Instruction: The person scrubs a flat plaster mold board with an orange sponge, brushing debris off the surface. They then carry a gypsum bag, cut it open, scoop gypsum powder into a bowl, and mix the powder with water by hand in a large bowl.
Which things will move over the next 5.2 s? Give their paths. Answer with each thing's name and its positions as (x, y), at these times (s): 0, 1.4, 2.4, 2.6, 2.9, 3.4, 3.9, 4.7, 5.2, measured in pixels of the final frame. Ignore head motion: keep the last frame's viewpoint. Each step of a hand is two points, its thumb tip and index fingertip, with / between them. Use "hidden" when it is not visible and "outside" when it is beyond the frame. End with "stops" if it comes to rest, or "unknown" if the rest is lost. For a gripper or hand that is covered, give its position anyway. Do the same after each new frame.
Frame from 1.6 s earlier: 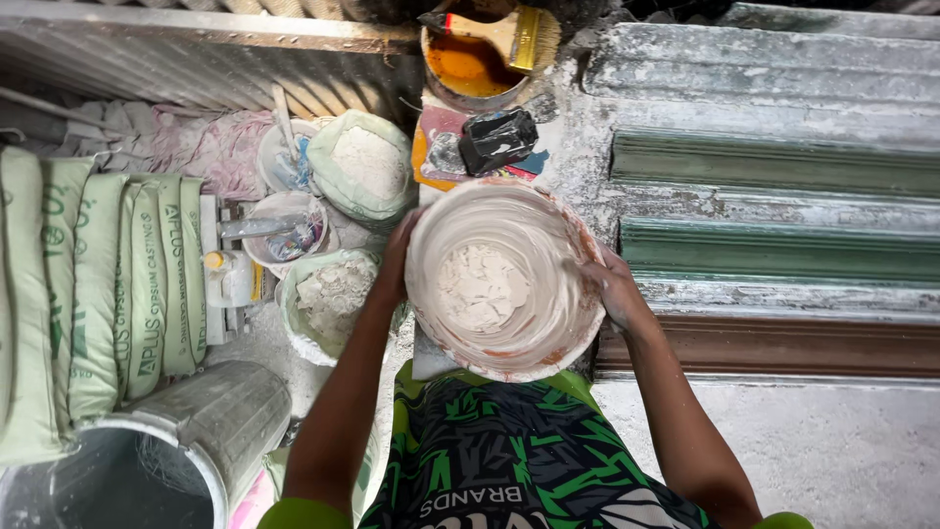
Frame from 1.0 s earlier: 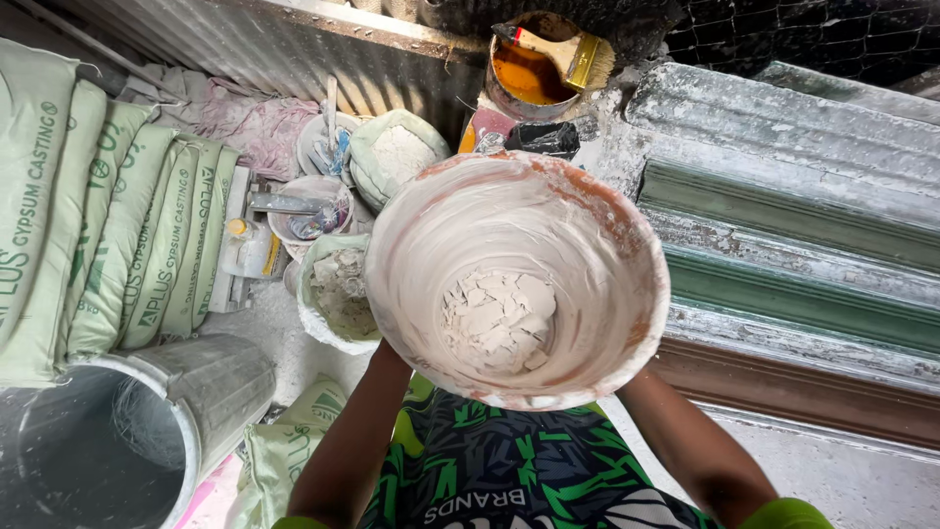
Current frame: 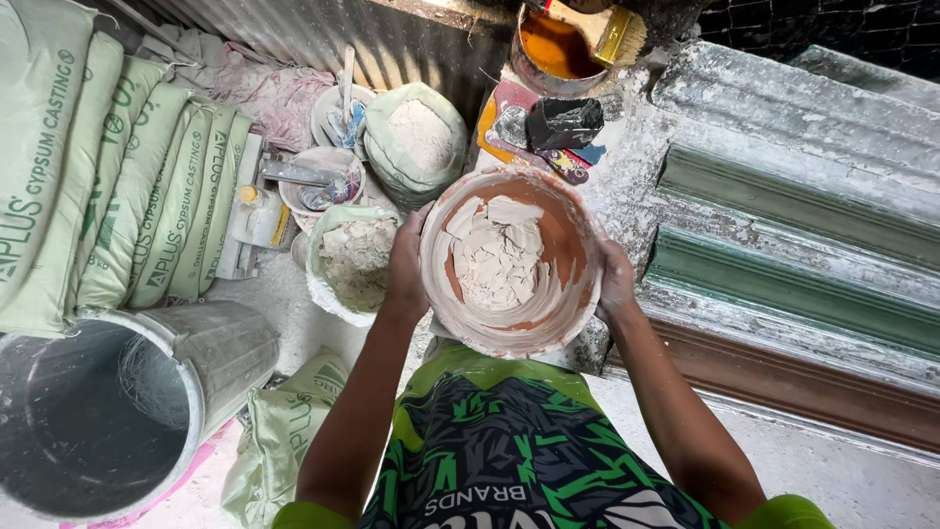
putty knife with purple handle: (532, 144) (532, 144) (532, 144) (532, 144) (532, 144) (532, 144) (554, 150) (503, 223) (488, 237)
left hand: (412, 215)/(444, 200) (467, 205)/(452, 183) (432, 260)/(421, 243) (419, 241)/(421, 240) (448, 177)/(454, 177) (442, 230)/(444, 207) (442, 233)/(431, 208) (507, 247)/(488, 206) (515, 259)/(506, 239)
right hand: (601, 233)/(581, 225) (591, 262)/(598, 248) (577, 192)/(558, 196) (595, 186)/(572, 191) (588, 262)/(600, 245) (596, 197)/(590, 179) (587, 170)/(581, 173) (597, 196)/(592, 175) (551, 177)/(528, 171)

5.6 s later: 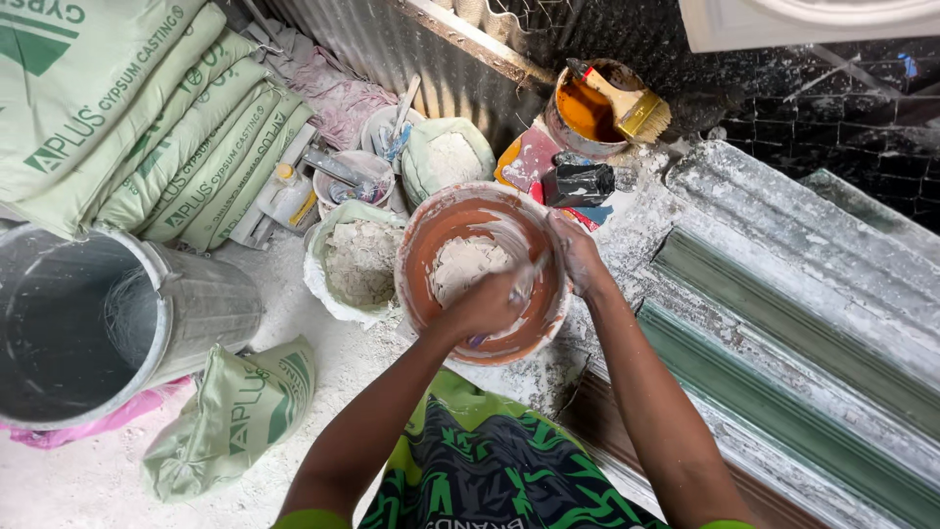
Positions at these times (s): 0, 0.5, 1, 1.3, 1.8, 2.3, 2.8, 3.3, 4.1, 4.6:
orange plaster-coated mixing bowl: (483, 273) (476, 273) (477, 273) (481, 274) (481, 281) (476, 281) (479, 287) (502, 276) (496, 283) (493, 289)
putty knife with purple handle: (513, 298) (501, 262) (492, 254) (498, 248) (527, 308) (505, 253) (493, 284) (525, 266) hidden hidden
left hand: (507, 295)/(524, 256) (504, 270)/(514, 237) (500, 269)/(514, 242) (495, 273)/(506, 232) (520, 301)/(534, 290) (513, 275)/(522, 256) (485, 303)/(493, 276) (510, 289)/(509, 279) (510, 293)/(510, 300) (486, 301)/(486, 304)
right hand: (554, 210)/(535, 208) (554, 185)/(521, 192) (562, 184)/(513, 198) (587, 241)/(556, 231) (571, 233)/(545, 230) (579, 221)/(552, 227) (546, 262)/(541, 225) (533, 221)/(524, 199) (528, 228)/(513, 216) (550, 239)/(541, 225)

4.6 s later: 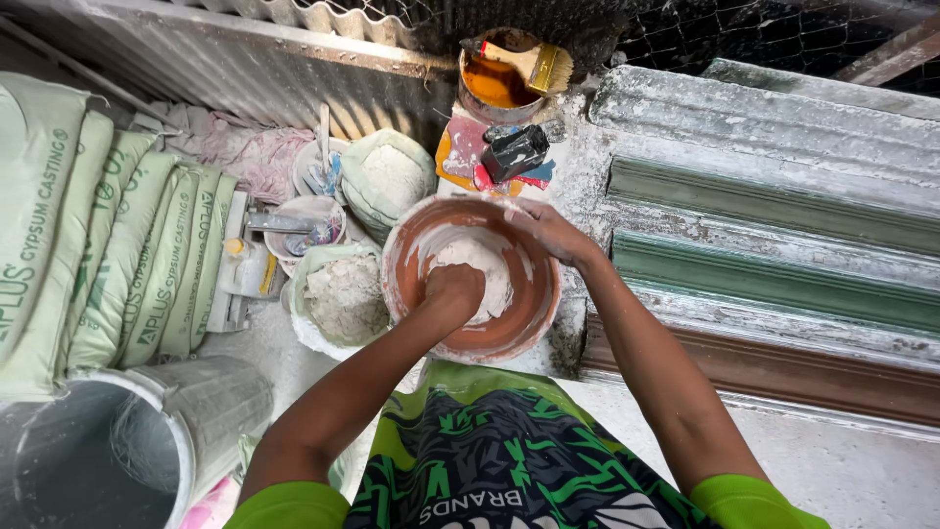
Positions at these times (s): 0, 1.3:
orange plaster-coated mixing bowl: (472, 276) (468, 255)
left hand: (469, 289)/(470, 292) (477, 245)/(472, 247)
right hand: (503, 212)/(490, 202) (484, 209)/(471, 187)

